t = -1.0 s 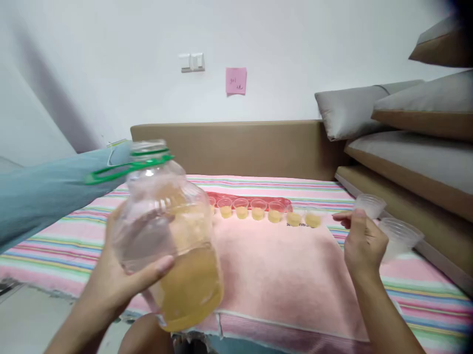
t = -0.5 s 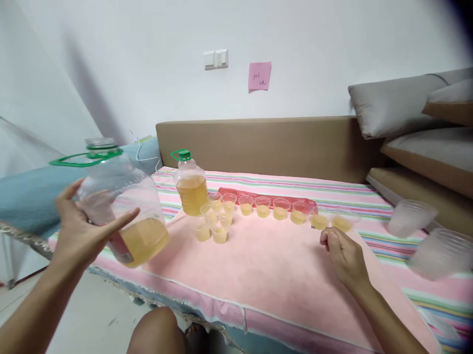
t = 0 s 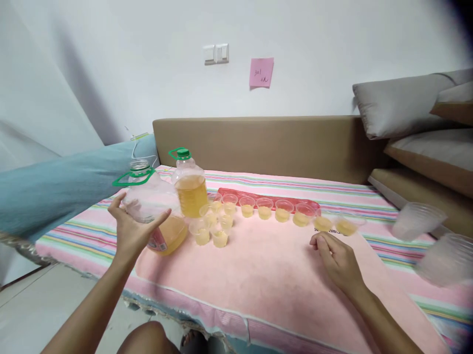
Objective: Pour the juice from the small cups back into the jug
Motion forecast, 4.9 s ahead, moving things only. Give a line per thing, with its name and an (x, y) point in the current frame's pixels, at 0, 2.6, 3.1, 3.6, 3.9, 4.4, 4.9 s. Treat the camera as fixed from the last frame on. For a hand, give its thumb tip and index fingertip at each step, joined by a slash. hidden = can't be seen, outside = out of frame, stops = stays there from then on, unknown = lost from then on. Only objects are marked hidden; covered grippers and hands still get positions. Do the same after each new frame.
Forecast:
small clear plastic cup: (220, 235) (220, 233) (233, 229) (283, 230) (293, 247) (291, 247) (301, 241)
small clear plastic cup: (201, 232) (201, 232) (201, 232) (201, 232) (201, 232) (197, 229) (213, 233)
right hand: (317, 237)/(314, 250) (215, 242)/(228, 225) (228, 230)/(240, 219) (281, 227)/(292, 217) (288, 244)/(298, 234) (287, 248)/(296, 237) (299, 238)/(306, 230)

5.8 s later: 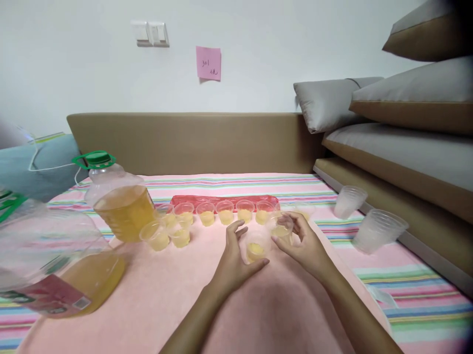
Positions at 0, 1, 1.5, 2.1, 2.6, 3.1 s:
small clear plastic cup: (281, 230) (271, 239) (268, 238) stops
left hand: (267, 260)/(243, 224) (239, 252)/(239, 256) stops
right hand: (273, 234)/(281, 215) (268, 243)/(265, 222) (273, 244)/(263, 223) (276, 243)/(258, 224) (274, 238)/(254, 226) (270, 242)/(258, 218)

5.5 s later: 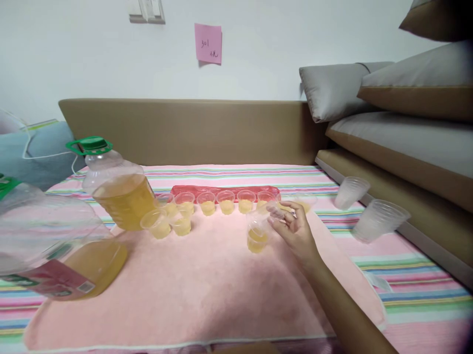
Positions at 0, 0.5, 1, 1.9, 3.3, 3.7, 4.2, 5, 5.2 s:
small clear plastic cup: (264, 219) (263, 216) (263, 216) (263, 214) (264, 214) (267, 206) (301, 197) (463, 233) (434, 241)
right hand: (269, 217)/(284, 204) (269, 217)/(284, 203) (270, 217)/(281, 205) (270, 215)/(282, 206) (273, 213)/(288, 200) (281, 209)/(285, 205) (310, 198)/(302, 201) (428, 234)/(428, 226) unknown

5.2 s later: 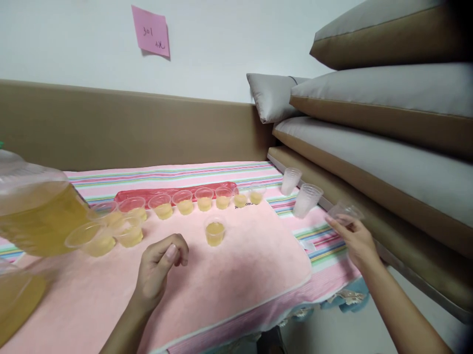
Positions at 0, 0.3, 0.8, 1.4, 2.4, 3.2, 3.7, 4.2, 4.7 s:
small clear plastic cup: (335, 211) (323, 221) (319, 222) (322, 223) (326, 221) (319, 220) (321, 220) (320, 220) (322, 224)

